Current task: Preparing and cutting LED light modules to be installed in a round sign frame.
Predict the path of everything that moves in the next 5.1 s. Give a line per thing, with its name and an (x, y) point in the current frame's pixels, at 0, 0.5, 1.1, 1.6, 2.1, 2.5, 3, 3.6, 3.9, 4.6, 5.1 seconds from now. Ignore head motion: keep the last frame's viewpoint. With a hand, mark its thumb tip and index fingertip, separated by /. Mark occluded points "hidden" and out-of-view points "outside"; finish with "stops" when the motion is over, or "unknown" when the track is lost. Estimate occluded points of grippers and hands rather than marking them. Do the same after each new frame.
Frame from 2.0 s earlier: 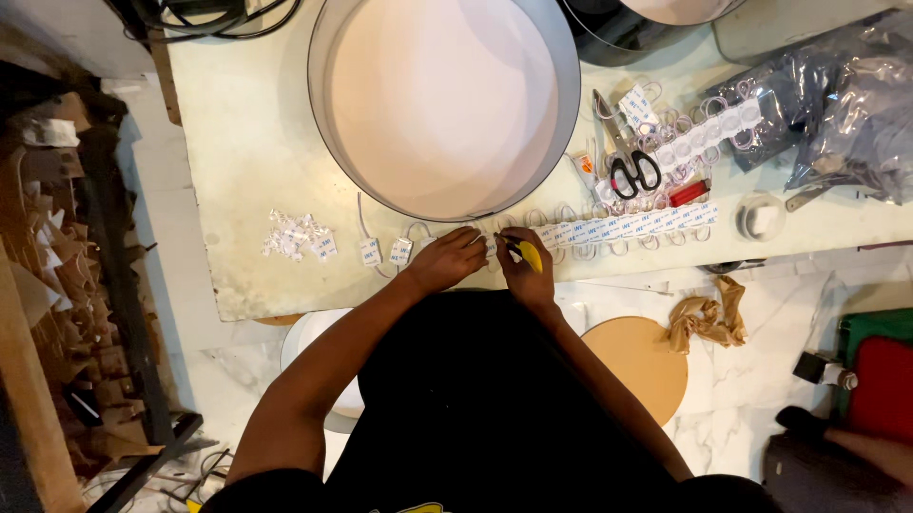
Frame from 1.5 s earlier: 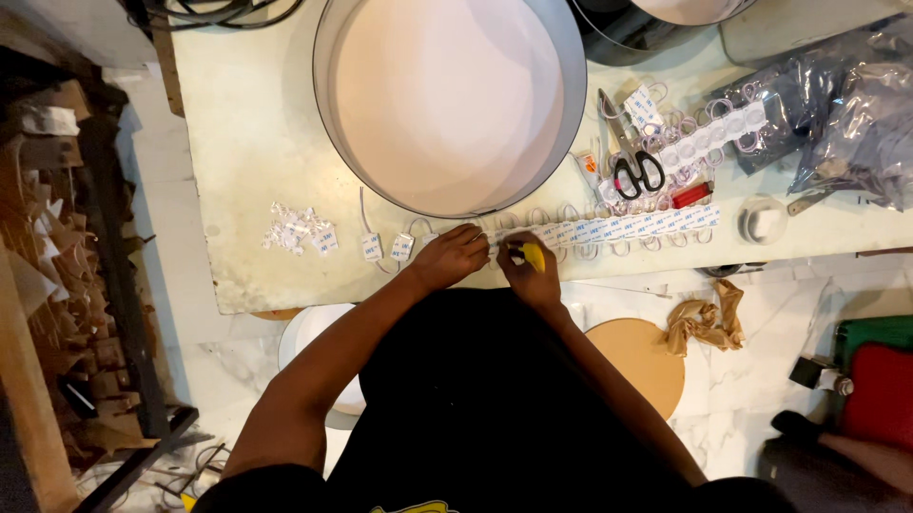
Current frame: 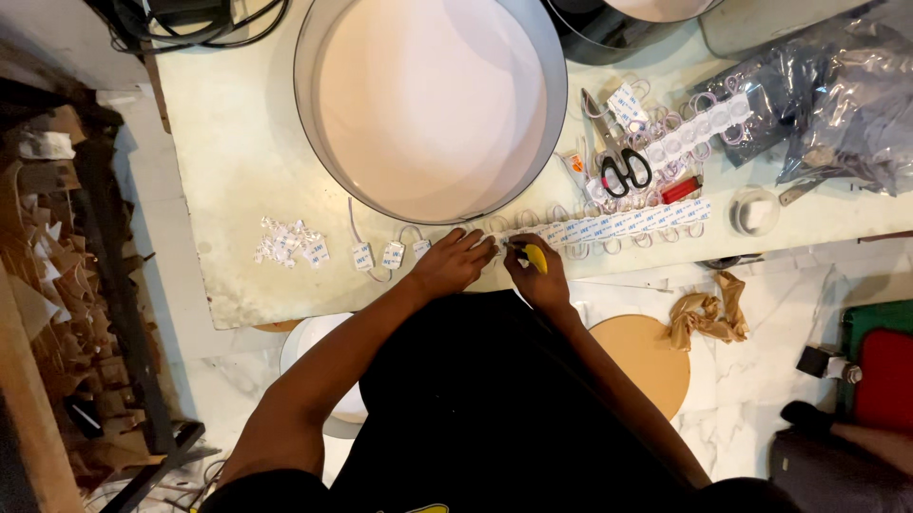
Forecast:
yellow and black utility knife: (531, 254) (555, 253) (549, 248) (548, 245) (557, 259) (575, 242) (566, 242) (566, 246) (573, 248) (550, 252) (547, 244)
long LED module strip with blue-printed backing: (546, 235) (546, 233) (557, 231) (556, 231) (546, 234) (543, 234) (537, 234) (537, 237) (544, 233) (521, 242) (519, 243)
left hand: (484, 262)/(493, 251) (490, 265)/(507, 248) (490, 265)/(508, 248) (489, 263)/(507, 248) (492, 263)/(511, 245) (507, 259)/(524, 247) (507, 257)/(523, 246) (509, 256)/(524, 247) (512, 256)/(526, 248) (489, 270)/(512, 253) (496, 261)/(508, 254)
right hand: (510, 249)/(513, 240) (530, 248)/(531, 240) (526, 240)/(528, 228) (526, 237)/(528, 226) (528, 263)/(530, 258) (550, 236)/(551, 226) (541, 236)/(543, 226) (542, 236)/(544, 226) (543, 253)/(545, 249) (529, 243)/(532, 233) (525, 241)/(527, 234)

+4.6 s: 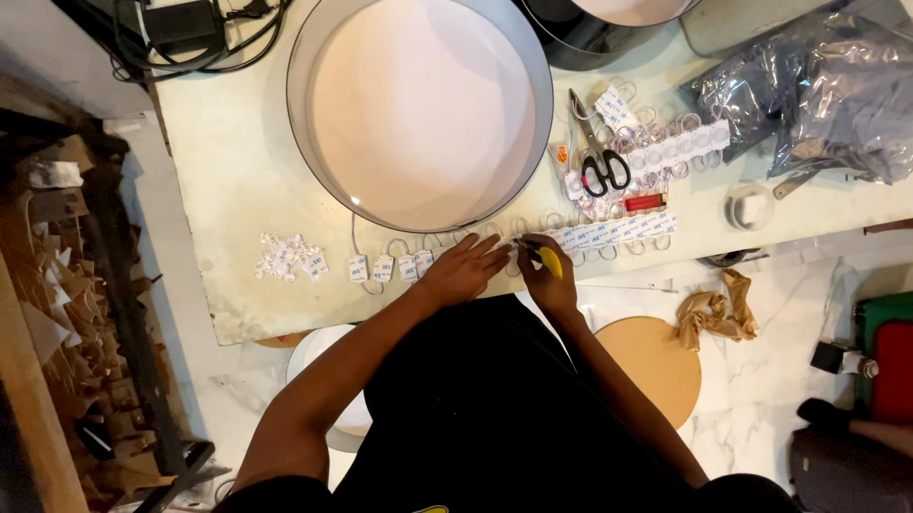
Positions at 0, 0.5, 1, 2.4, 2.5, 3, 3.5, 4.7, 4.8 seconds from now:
yellow and black utility knife: (544, 256) (541, 248) (563, 254) (581, 253) (582, 250) (574, 245) (579, 262) (595, 252) (600, 256)
left hand: (486, 277)/(507, 259) (492, 267)/(504, 260) (499, 266)/(514, 258) (514, 266)/(528, 257) (515, 267)/(536, 253) (511, 267)/(536, 254) (514, 269)/(540, 251) (536, 266)/(552, 251) (538, 263)/(554, 250)
right hand: (523, 248)/(525, 238) (519, 247)/(521, 239) (534, 252)/(537, 246) (557, 248)/(559, 238) (558, 243)/(560, 233) (551, 239)/(553, 228) (556, 268)/(558, 261) (571, 258)/(574, 252) (574, 260)/(577, 252)

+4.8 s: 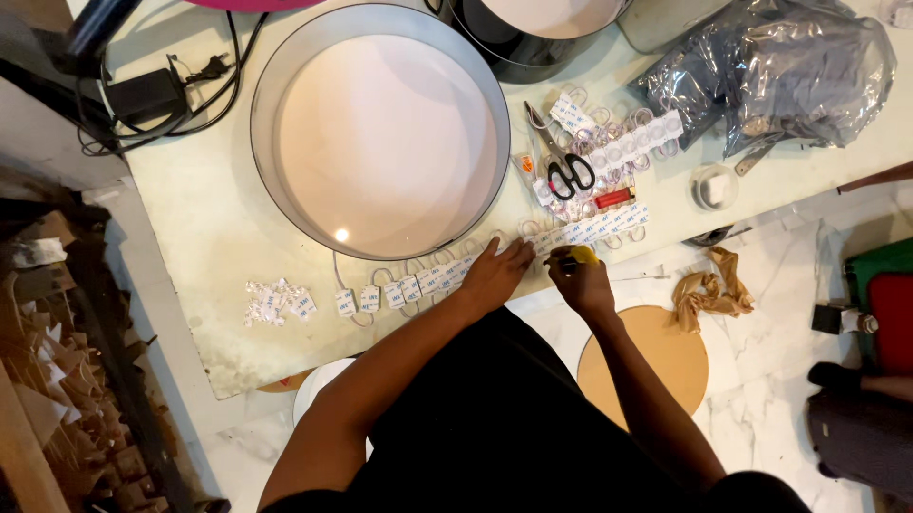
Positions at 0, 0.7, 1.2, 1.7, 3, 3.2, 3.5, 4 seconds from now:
yellow and black utility knife: (575, 256) (580, 239) (583, 250) (606, 239) (598, 237) (600, 252) (642, 259) (618, 262)
left hand: (517, 271)/(531, 256) (528, 270)/(545, 251) (534, 268)/(546, 253) (543, 265)/(556, 250) (544, 262)/(560, 246) (546, 262)/(561, 245) (550, 261)/(563, 245) (562, 264)/(562, 249)
right hand: (550, 263)/(552, 255) (559, 237)/(561, 227) (565, 255)/(565, 249) (581, 235)/(581, 225) (573, 235)/(574, 228) (581, 260)/(585, 258) (603, 258)/(604, 260) (612, 282)/(602, 283)

